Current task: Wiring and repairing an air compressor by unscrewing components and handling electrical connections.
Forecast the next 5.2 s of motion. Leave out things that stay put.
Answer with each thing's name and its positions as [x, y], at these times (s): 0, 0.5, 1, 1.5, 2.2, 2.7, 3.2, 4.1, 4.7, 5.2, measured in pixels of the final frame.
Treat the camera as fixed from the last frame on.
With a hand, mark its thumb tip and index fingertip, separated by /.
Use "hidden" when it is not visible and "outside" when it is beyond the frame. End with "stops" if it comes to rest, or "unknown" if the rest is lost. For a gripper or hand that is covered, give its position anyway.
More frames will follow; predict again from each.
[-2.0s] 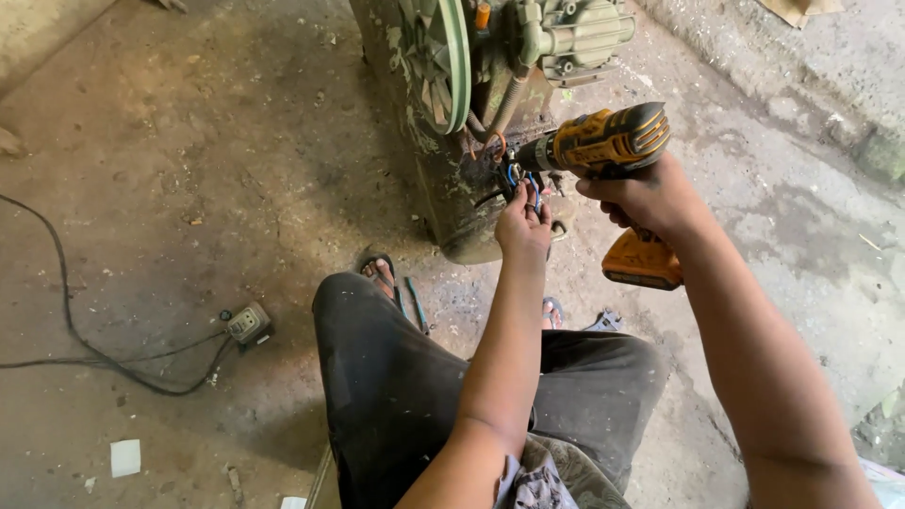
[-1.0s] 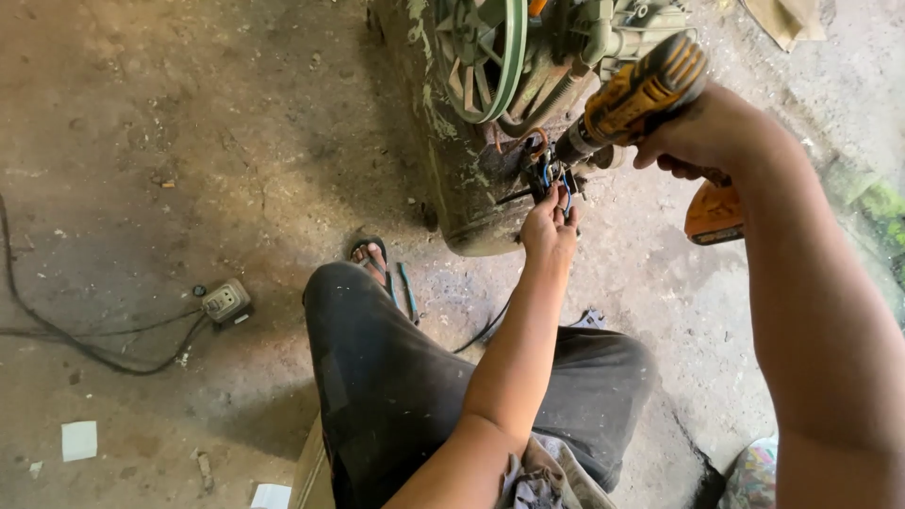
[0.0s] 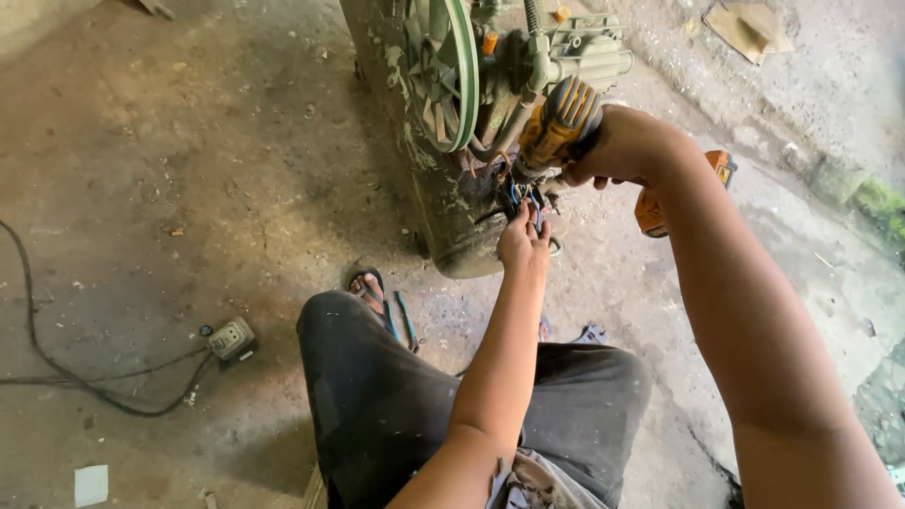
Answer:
orange and black cordless drill: [563, 124] [562, 149] [717, 326] [604, 466] [606, 430] [666, 423] hidden hidden hidden hidden
black power cord with plug: [536, 219] [537, 226] [512, 314] [548, 292] [471, 312] [573, 309] [589, 375] [464, 323] [481, 344] [489, 344]
beige extension socket box: [231, 338] [231, 338] [231, 338] [231, 338] [231, 338] [231, 338] [231, 338] [231, 338] [231, 338] [249, 332]
left hand: [524, 205]/[524, 204] [527, 208]/[530, 204] [511, 256]/[516, 274] [525, 211]/[528, 217] [502, 336]/[498, 344] [623, 351]/[604, 350] [442, 354]/[436, 348] [383, 322]/[376, 274] [254, 382]/[245, 376] [239, 340]/[229, 347]
right hand: [571, 178]/[570, 167] [570, 194]/[564, 175] [660, 326]/[661, 304] [576, 465]/[582, 469] [568, 409]/[571, 399] [610, 364]/[607, 328] [609, 352]/[600, 353] [467, 344]/[463, 339] [474, 347]/[475, 356] [464, 304]/[456, 294]

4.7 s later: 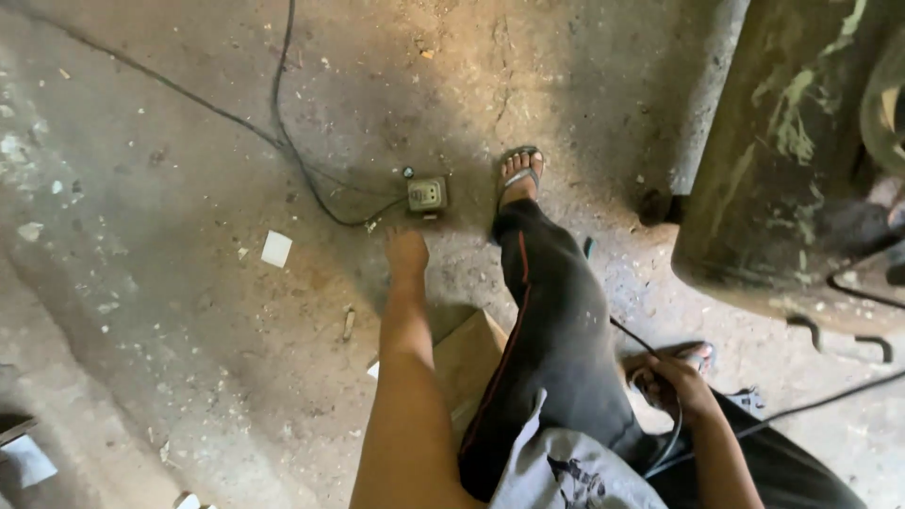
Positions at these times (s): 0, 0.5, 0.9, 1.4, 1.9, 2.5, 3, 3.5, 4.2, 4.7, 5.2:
black power cord with plug: [659, 361] [713, 403] [708, 454] [569, 413] [540, 327] [573, 461] [547, 453] [602, 440] [650, 434] [673, 491] [667, 457]
beige extension socket box: [426, 195] [434, 195] [302, 192] [424, 309] [472, 344] [446, 374] [433, 430] [480, 347] [491, 397] [493, 384] [486, 406]
left hand: [417, 244]/[412, 232] [424, 199]/[410, 198] [371, 220]/[385, 223] [420, 339]/[370, 283] [439, 372]/[423, 348] [356, 347]/[349, 332] [379, 303]/[357, 299] [469, 361]/[474, 312] [466, 389]/[507, 328] [474, 370]/[498, 330] [496, 404]/[501, 360]
right hand: [649, 358]/[644, 367] [712, 341]/[699, 317] [737, 404]/[768, 406] [394, 343]/[419, 297] [499, 324]/[489, 343] [463, 374]/[467, 372] [457, 450]/[441, 407] [519, 358]/[482, 356] [591, 420]/[593, 399] [558, 448]/[554, 434] [541, 421]/[529, 399]

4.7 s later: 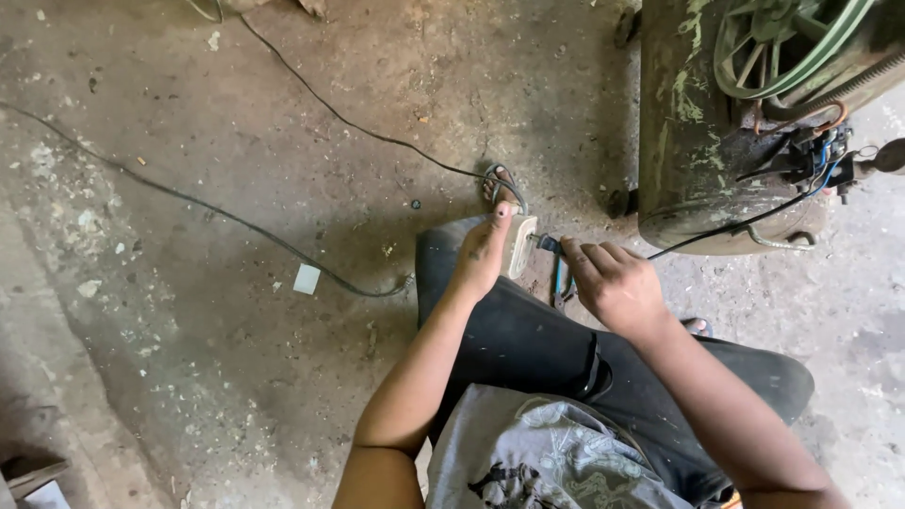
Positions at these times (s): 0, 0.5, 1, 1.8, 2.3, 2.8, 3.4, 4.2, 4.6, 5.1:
black power cord with plug: [658, 254] [653, 256] [649, 259] [623, 268] [622, 267] [632, 262] [643, 260] [665, 256] [662, 257] [669, 254]
beige extension socket box: [519, 246] [516, 256] [516, 259] [502, 269] [503, 270] [490, 255] [483, 244] [543, 235] stops
left hand: [504, 212]/[516, 218] [523, 224]/[521, 236] [522, 223]/[518, 236] [507, 236]/[508, 253] [509, 238]/[509, 256] [496, 233]/[509, 252] [509, 250]/[483, 233] [563, 247]/[531, 236] [562, 242]/[526, 243] [563, 240]/[525, 244]
right hand: [573, 260]/[568, 247] [559, 264]/[547, 250] [553, 265]/[548, 251] [529, 277]/[529, 264] [530, 278]/[531, 265] [546, 278]/[545, 269] [608, 314]/[620, 319] [626, 318]/[637, 323] stops

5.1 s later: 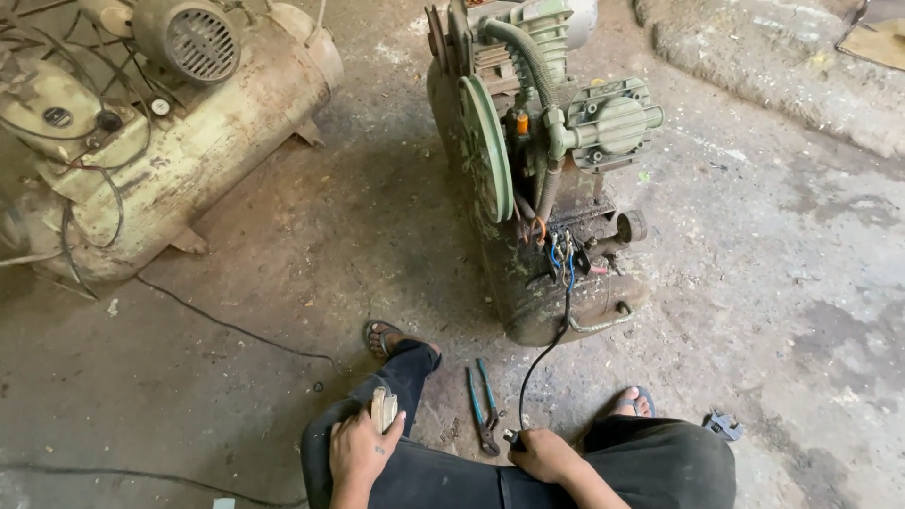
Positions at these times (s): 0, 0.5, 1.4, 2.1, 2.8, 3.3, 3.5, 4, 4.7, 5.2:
beige extension socket box: [383, 410] [382, 409] [382, 410] [382, 409] [382, 410] [382, 409] [409, 427] [448, 417] [442, 432] [437, 444]
left hand: [403, 414]/[376, 429] [401, 414]/[376, 425] [401, 414]/[376, 426] [399, 413]/[375, 426] [400, 413]/[375, 427] [400, 413]/[375, 426] [421, 424]/[406, 440] [443, 406]/[442, 405] [499, 114]/[489, 125] [458, 234]/[452, 217]
right hand: [512, 454]/[527, 456] [509, 454]/[521, 454] [509, 451]/[523, 454] [509, 453]/[523, 454] [508, 451]/[522, 454] [505, 448]/[520, 452] [495, 437]/[512, 451] [461, 418]/[461, 424] [469, 451]/[466, 429] [450, 452]/[455, 453]

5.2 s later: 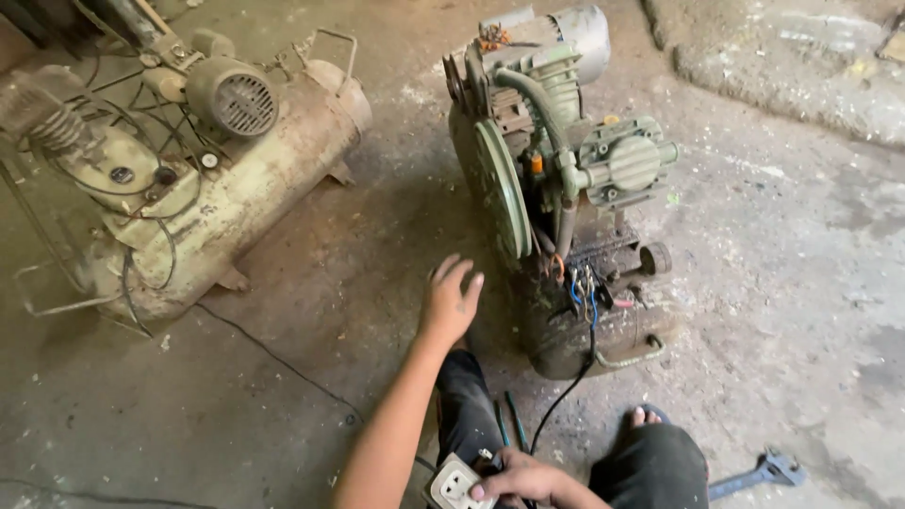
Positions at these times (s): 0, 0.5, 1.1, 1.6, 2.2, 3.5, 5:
black power cord with plug: [549, 411] [557, 416] [555, 416] [554, 412] [549, 412] [523, 450] [518, 438]
beige extension socket box: [460, 486] [487, 498] [475, 490] [466, 487] [490, 504] [444, 490] [438, 465]
left hand: [477, 273]/[471, 256] [504, 165]/[506, 171] [498, 148]/[482, 144] [494, 305]/[499, 266] [511, 151]/[479, 147] [436, 484]/[447, 453] [412, 450]/[433, 436]
right hand: [472, 496]/[478, 496] [482, 501]/[499, 498] [482, 499]/[484, 482] [482, 497]/[491, 493] stops

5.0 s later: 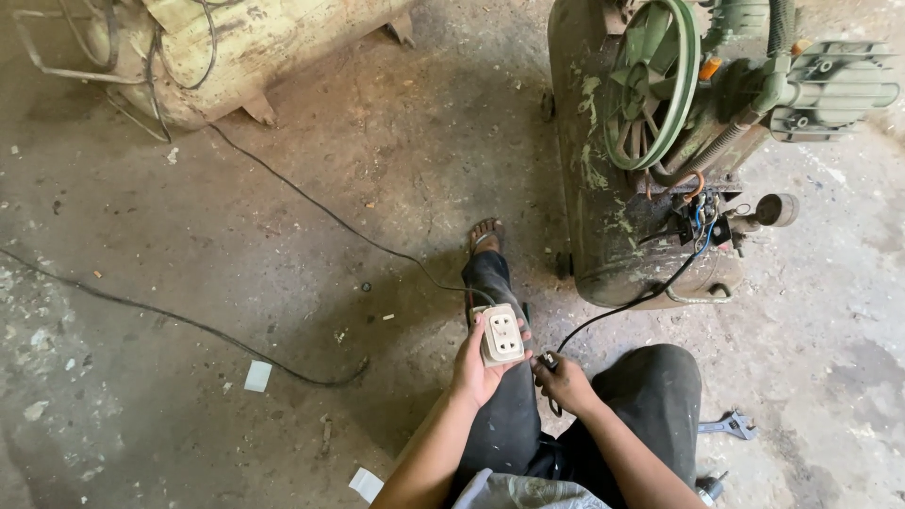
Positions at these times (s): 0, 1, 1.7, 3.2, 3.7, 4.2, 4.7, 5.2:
black power cord with plug: [577, 331] [578, 332] [584, 333] [577, 331] [587, 327] [594, 330] [600, 331] [626, 331]
beige extension socket box: [499, 335] [500, 334] [499, 335] [490, 333] [431, 347] [397, 391] hidden hidden
left hand: [480, 315]/[496, 309] [478, 315]/[500, 309] [480, 318]/[507, 309] [466, 313]/[490, 309] [425, 338]/[437, 330] [397, 378]/[401, 388] [444, 337]/[438, 325] [577, 373]/[572, 366]
right hand: [528, 360]/[536, 376] [527, 359]/[541, 381] [527, 361]/[542, 369] [531, 375]/[530, 352] [529, 375]/[530, 367] [525, 375]/[530, 374] [531, 352]/[544, 362] [598, 350]/[601, 361]

